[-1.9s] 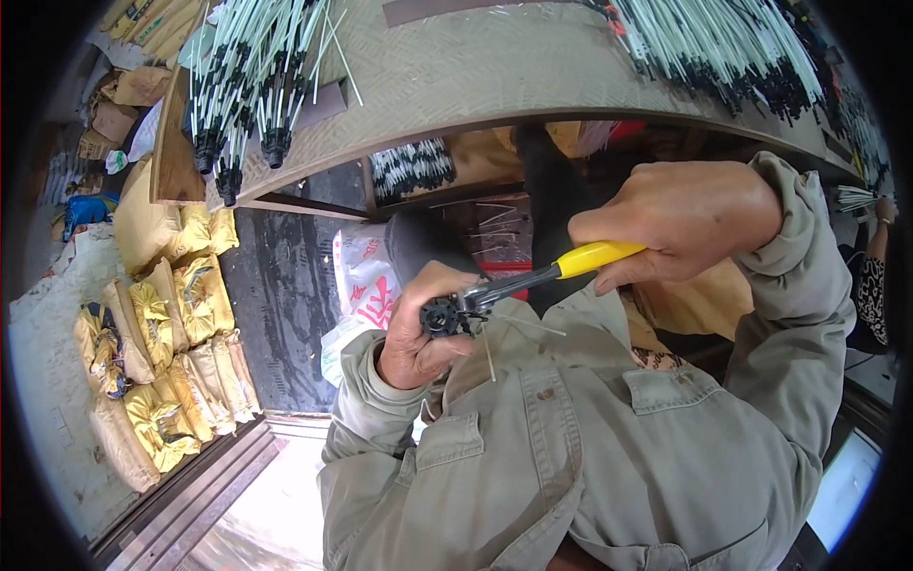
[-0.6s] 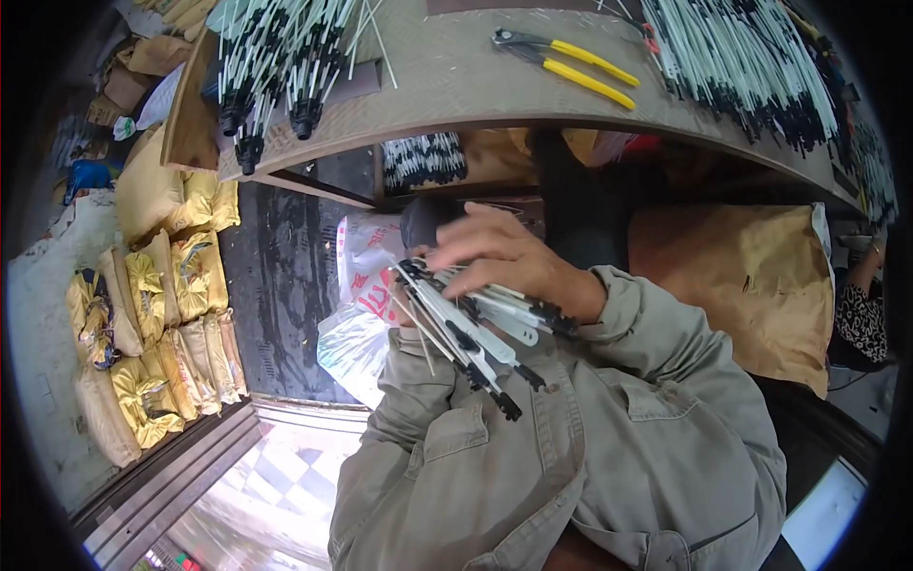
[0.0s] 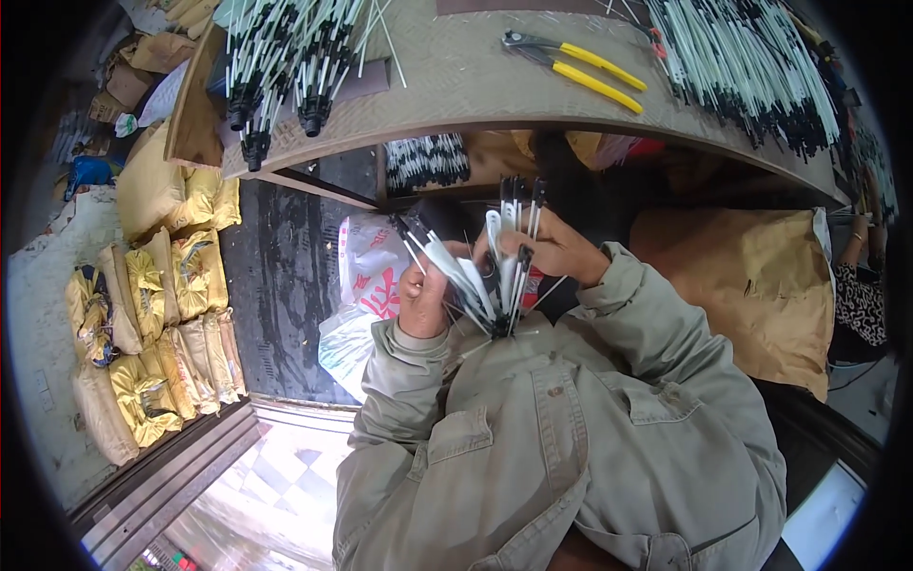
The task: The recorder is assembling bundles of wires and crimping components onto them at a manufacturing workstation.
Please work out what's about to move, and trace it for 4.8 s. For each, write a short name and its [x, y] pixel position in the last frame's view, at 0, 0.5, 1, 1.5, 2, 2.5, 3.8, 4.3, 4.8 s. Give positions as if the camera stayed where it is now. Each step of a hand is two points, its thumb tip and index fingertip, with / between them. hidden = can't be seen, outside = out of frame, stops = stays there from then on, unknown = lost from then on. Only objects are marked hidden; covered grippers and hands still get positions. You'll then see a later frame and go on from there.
bundle of white umbrella ribs with black tips: [478, 278] [494, 292] [517, 318] [511, 340] [506, 326] [483, 298] [491, 299] [520, 349] [534, 351]
black plastic tubular runner: hidden hidden hidden hidden hidden hidden [490, 166] [531, 344] [535, 343]
left hand: [442, 267]/[459, 249] [492, 297]/[475, 261] [512, 336]/[500, 302] [504, 330]/[500, 330] [506, 346]/[500, 334] [479, 317]/[481, 295] [482, 318]/[486, 294] [514, 359]/[519, 329] [522, 354]/[528, 324]
right hand: [495, 245]/[484, 257] [518, 277]/[506, 281] [531, 347]/[530, 304] [530, 365]/[530, 327] [528, 335]/[526, 300] [512, 301]/[503, 269] [501, 147]/[492, 82] [596, 315]/[534, 319] [554, 340]/[529, 306]

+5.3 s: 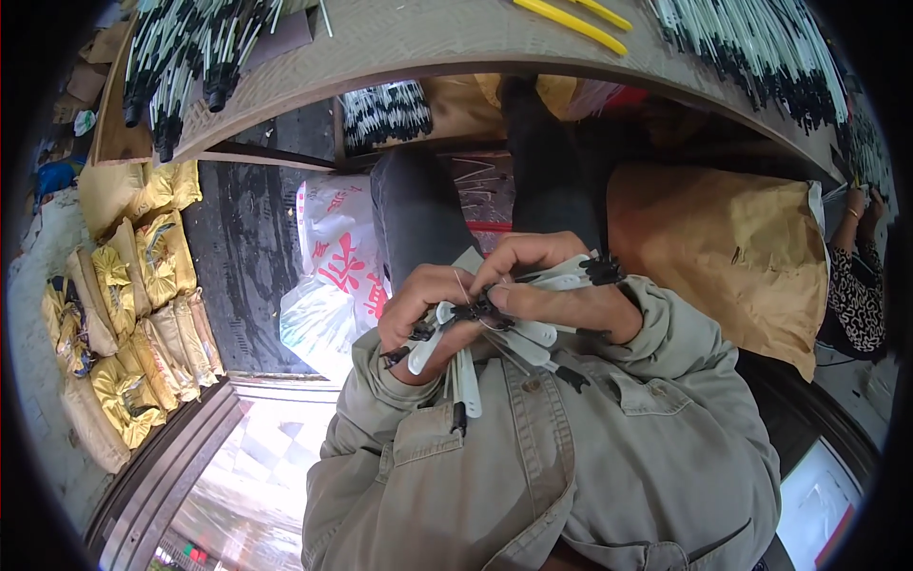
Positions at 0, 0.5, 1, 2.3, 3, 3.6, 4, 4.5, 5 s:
bundle of white umbrella ribs with black tips: [488, 323] [480, 330] [473, 336] [463, 322] [470, 329] [473, 371] [472, 365] [478, 374] [480, 293]
black plastic tubular runner: [484, 305] [476, 314] [471, 324] [462, 305] [472, 312] [478, 350] [477, 343] [482, 358] [478, 293]
left hand: [479, 324]/[459, 293] [481, 340]/[456, 315] [480, 349]/[449, 318] [461, 325]/[453, 284] [454, 331]/[420, 254] [442, 368]/[447, 343] [453, 363]/[440, 334] [456, 366]/[452, 339] [436, 240]/[450, 226]
right hand: [501, 303]/[483, 298] [500, 309]/[490, 305] [492, 314]/[490, 309] [473, 330]/[479, 275] [486, 336]/[484, 290] [495, 376]/[481, 331] [499, 370]/[482, 325] [506, 376]/[486, 341] [496, 316]/[478, 278]

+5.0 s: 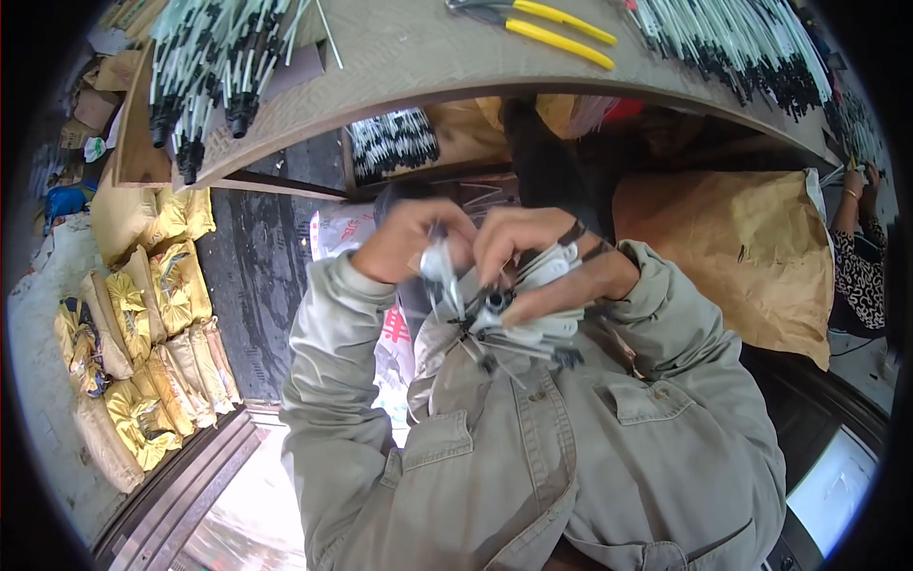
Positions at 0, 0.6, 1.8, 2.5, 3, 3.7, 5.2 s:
yellow-handled pliers: [528, 21] [528, 21] [528, 21] [528, 21] [570, 58] [559, 247] [561, 320]
bundle of white umbrella ribs with black tips: [496, 303] [471, 276] [474, 338] [400, 304] [436, 282] [458, 314] [464, 337]
black plastic tubular runner: [495, 301] [472, 275] [469, 327] [397, 305] [435, 285] [453, 315] [459, 337]
left hand: [453, 257]/[465, 243] [467, 297]/[446, 254] [502, 354]/[487, 302] [438, 293]/[429, 281] [469, 278]/[447, 258] [501, 323]/[486, 273] [497, 373]/[508, 297]
right hand: [513, 322]/[494, 286] [478, 295]/[489, 257] [489, 340]/[494, 318] [531, 169]/[530, 161] [583, 115]/[591, 117] [543, 238]/[523, 226] [593, 334]/[559, 343]

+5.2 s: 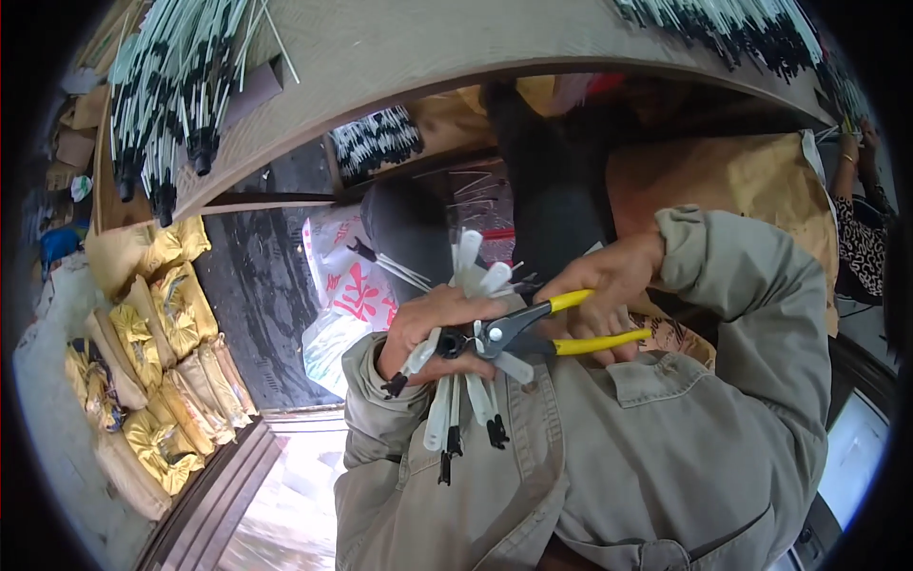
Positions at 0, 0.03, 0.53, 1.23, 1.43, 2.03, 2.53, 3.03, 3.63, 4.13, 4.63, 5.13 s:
yellow-handled pliers: [551, 325] [550, 326] [559, 338] [553, 338] [537, 314] [526, 300] [523, 302] [524, 296] [558, 341] [547, 291] [531, 258] [548, 244]
bundle of white umbrella ribs with black tips: [456, 343] [453, 338] [454, 350] [455, 352] [456, 349] [446, 342] [445, 341] [449, 336] [469, 353] [466, 307] [454, 272] [466, 255]
black plastic tubular runner: [451, 343] [446, 339] [448, 350] [451, 350] [449, 348] [442, 341] [440, 339] [444, 334] [473, 347] [465, 308] [461, 283] [473, 270]
left hand: [493, 374]/[497, 298] [492, 378]/[500, 305] [489, 390]/[500, 315] [500, 386]/[501, 319] [504, 370]/[482, 307] [491, 369]/[464, 296] [486, 365]/[467, 299] [493, 354]/[470, 294] [495, 399]/[512, 318] [508, 333]/[493, 273] [494, 287]/[477, 254] [510, 275]/[493, 241]
right hand: [587, 334]/[554, 341] [592, 336]/[553, 349] [589, 317]/[553, 346] [625, 344]/[546, 311] [571, 332]/[556, 313] [553, 293]/[533, 278] [547, 296]/[530, 281] [539, 292]/[526, 279] [607, 356]/[589, 367] [577, 305]/[552, 252] [548, 266]/[528, 235] [562, 245]/[553, 220]

